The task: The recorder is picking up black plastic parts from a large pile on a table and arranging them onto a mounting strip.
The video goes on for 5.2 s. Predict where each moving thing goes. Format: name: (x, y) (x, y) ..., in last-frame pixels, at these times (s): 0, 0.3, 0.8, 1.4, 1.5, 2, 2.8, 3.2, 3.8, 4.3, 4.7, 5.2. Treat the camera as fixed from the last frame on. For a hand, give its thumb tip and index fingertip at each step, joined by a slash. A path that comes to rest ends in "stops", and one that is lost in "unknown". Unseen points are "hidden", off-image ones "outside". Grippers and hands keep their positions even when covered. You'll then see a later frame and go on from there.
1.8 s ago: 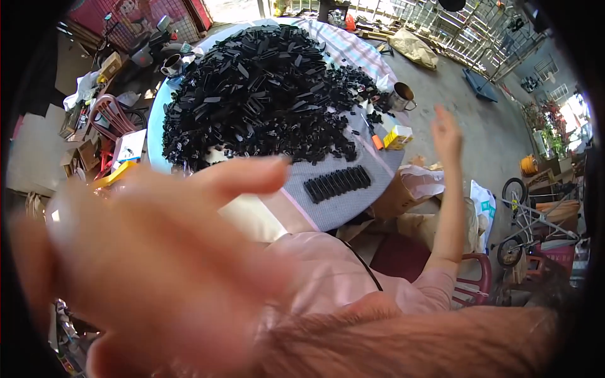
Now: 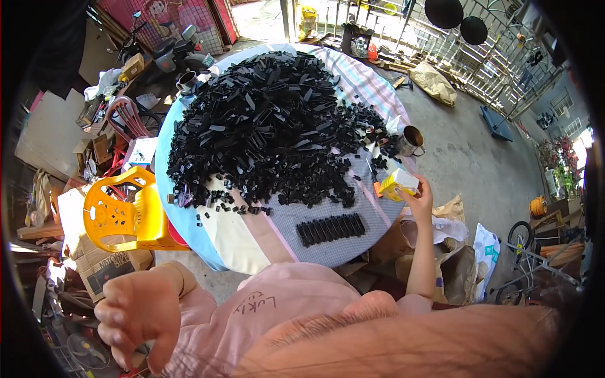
yellow and white drink carton: (397, 185) (324, 231) (260, 265) (238, 265) (235, 269) (260, 177) (272, 118) (274, 143) (278, 141) (282, 122) (272, 136) (280, 165)
left hand: (155, 376)/(134, 374) (155, 187)/(155, 167) (132, 163)/(219, 228) (82, 308)/(98, 319) (109, 244)/(129, 246) (296, 101)/(290, 88) (304, 109)/(298, 104) (296, 143)/(293, 132) (269, 102)/(265, 90) (258, 82)/(251, 74) (264, 109)/(265, 96) (256, 154)/(262, 137)
right hand: (396, 192)/(408, 175) (337, 257)/(350, 206) (284, 285)/(286, 236) (268, 286)/(276, 241) (269, 290)/(269, 243) (279, 214)/(292, 164) (285, 149)/(294, 114) (288, 175)/(294, 135) (291, 171)/(293, 130) (291, 147)/(294, 114) (285, 164)/(284, 124) (293, 193)/(292, 149)

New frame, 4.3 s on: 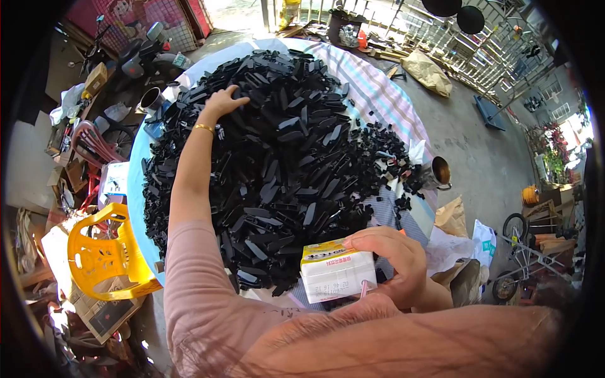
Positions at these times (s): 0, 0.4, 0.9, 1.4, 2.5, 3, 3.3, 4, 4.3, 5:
yellow and white drink carton: (338, 270) (335, 311) (355, 356) (396, 350) (427, 217) stops
long black plastic clip: hidden hidden hidden hidden hidden hidden hidden hidden (309, 263) (296, 275)
left hand: (246, 101)/(235, 87) (260, 144)/(258, 121) (258, 213)/(262, 187) (299, 153)/(290, 126) (311, 206)/(313, 184) (319, 306)/(322, 295) (311, 277)/(306, 268) (304, 266)/(296, 259) (308, 274)/(302, 266) (301, 284)/(295, 274)
right hand: (345, 286)/(352, 241) (344, 323)/(350, 287) (362, 363)/(373, 342) (397, 355)/(417, 329) (427, 226)/(441, 219) (369, 271)/(377, 259) (368, 248)/(372, 241) (361, 223)/(365, 213) (363, 229)/(368, 221) (368, 225)/(367, 222)

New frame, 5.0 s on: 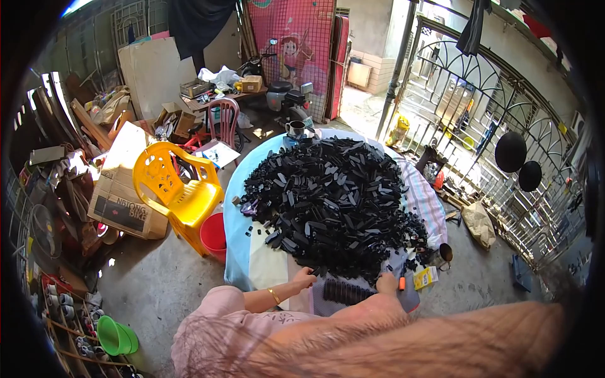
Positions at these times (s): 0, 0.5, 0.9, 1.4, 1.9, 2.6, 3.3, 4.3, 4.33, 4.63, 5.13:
long black plastic clip: (315, 273) (320, 275) (325, 280) (332, 296) (330, 298) (337, 296) hidden hidden hidden hidden hidden
left hand: (314, 280)/(314, 274) (319, 278)/(321, 277) (323, 278)/(329, 276) (335, 296)/(341, 293) (331, 293)/(339, 291) (333, 294)/(339, 293) (347, 292)/(350, 284) (341, 292)/(345, 281) (338, 292)/(343, 282) (332, 293)/(336, 284) (303, 270)/(306, 260)
right hand: (380, 278)/(380, 277) (379, 280)/(384, 278) (384, 271)/(383, 270) (353, 293)/(349, 293) (340, 293)/(342, 290) (332, 301)/(339, 291) (380, 304)/(383, 300) (379, 286)/(381, 283) (380, 286)/(382, 284) (379, 287)/(382, 286) (374, 287)/(378, 284)

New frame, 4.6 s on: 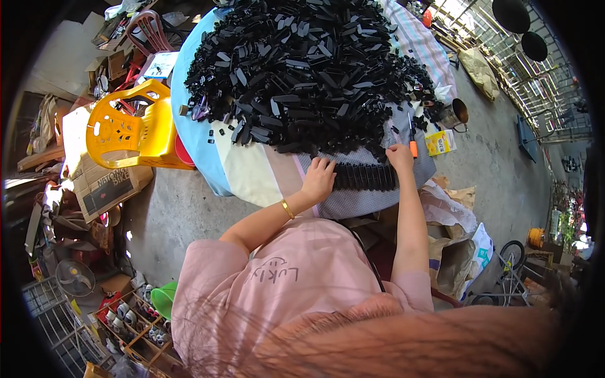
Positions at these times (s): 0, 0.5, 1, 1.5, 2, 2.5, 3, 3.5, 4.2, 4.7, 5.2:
long black plastic clip: hidden hidden (283, 147) (287, 152) (311, 178) (305, 192) (316, 171) hidden hidden hidden hidden
long black plastic clip: hidden hidden hidden hidden hidden hidden hidden hidden (275, 157) (301, 177) (299, 187)
left hand: (332, 174)/(334, 162) (290, 155)/(289, 142) (283, 154)/(280, 142) (284, 148)/(286, 140) (311, 177)/(315, 163) (302, 182)/(310, 177) (276, 157)/(273, 142) (263, 144)/(263, 134) (278, 163)/(277, 150) (296, 180)/(298, 166) (296, 179)/(302, 165)
right hand: (386, 151)/(389, 149) (380, 152)/(384, 148) (385, 142)/(387, 138) (333, 163)/(334, 159) (318, 172)/(318, 167) (305, 193)/(307, 182) (313, 178)/(318, 170) (291, 162)/(291, 155) (295, 157)/(291, 151) (306, 177)/(307, 171) (303, 177)/(303, 174)

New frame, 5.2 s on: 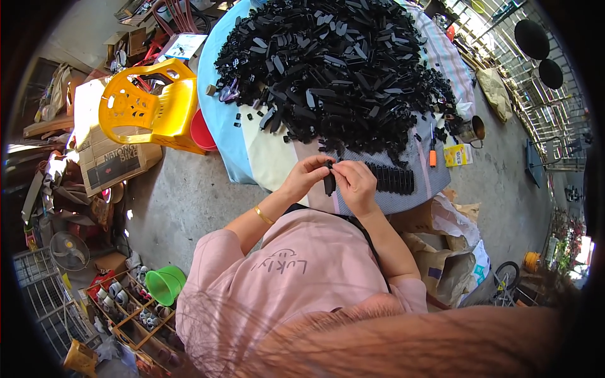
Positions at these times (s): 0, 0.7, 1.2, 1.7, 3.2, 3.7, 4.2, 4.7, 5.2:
left hand: (325, 171)/(332, 159) (322, 166)/(330, 160) (305, 161)/(305, 150) (286, 133)/(289, 126) (321, 166)/(329, 161) (317, 169)/(325, 162) (287, 144)/(281, 135) (280, 129)/(275, 117) (270, 138)/(268, 129)
right hand: (336, 170)/(337, 167) (330, 178)/(330, 169) (323, 180)/(328, 169) (324, 167)/(329, 163) (332, 165)/(332, 157) (322, 178)/(323, 165) (315, 172)/(320, 160) (304, 157)/(300, 148) (292, 151)/(291, 148)

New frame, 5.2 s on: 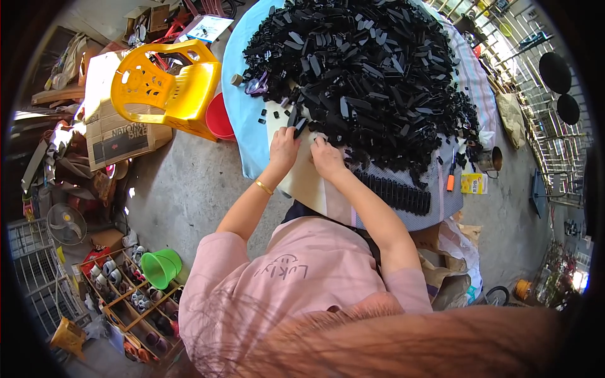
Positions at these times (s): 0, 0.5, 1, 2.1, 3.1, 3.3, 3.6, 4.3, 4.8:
long black plastic clip: (300, 129) (328, 152) (350, 182) (332, 171) (333, 175) (333, 175) (333, 175) hidden hidden
long black plastic clip: (292, 117) (292, 117) (292, 117) (292, 117) (302, 150) (306, 156) (329, 173) (357, 184) (338, 190)
left hand: (294, 140)/(293, 130) (317, 160)/(318, 150) (340, 185)/(340, 161) (322, 185)/(323, 169) (299, 146)/(302, 140) (301, 151)/(309, 146) (324, 160)/(327, 161) (341, 172)/(350, 165) (327, 180)/(335, 173)
right hand: (314, 156)/(314, 153) (338, 152)/(341, 150) (349, 171)/(351, 168) (325, 172)/(332, 160) (318, 143)/(319, 142) (324, 141)/(325, 135) (340, 159)/(339, 156) (355, 171)/(357, 167) (335, 191)/(335, 177)

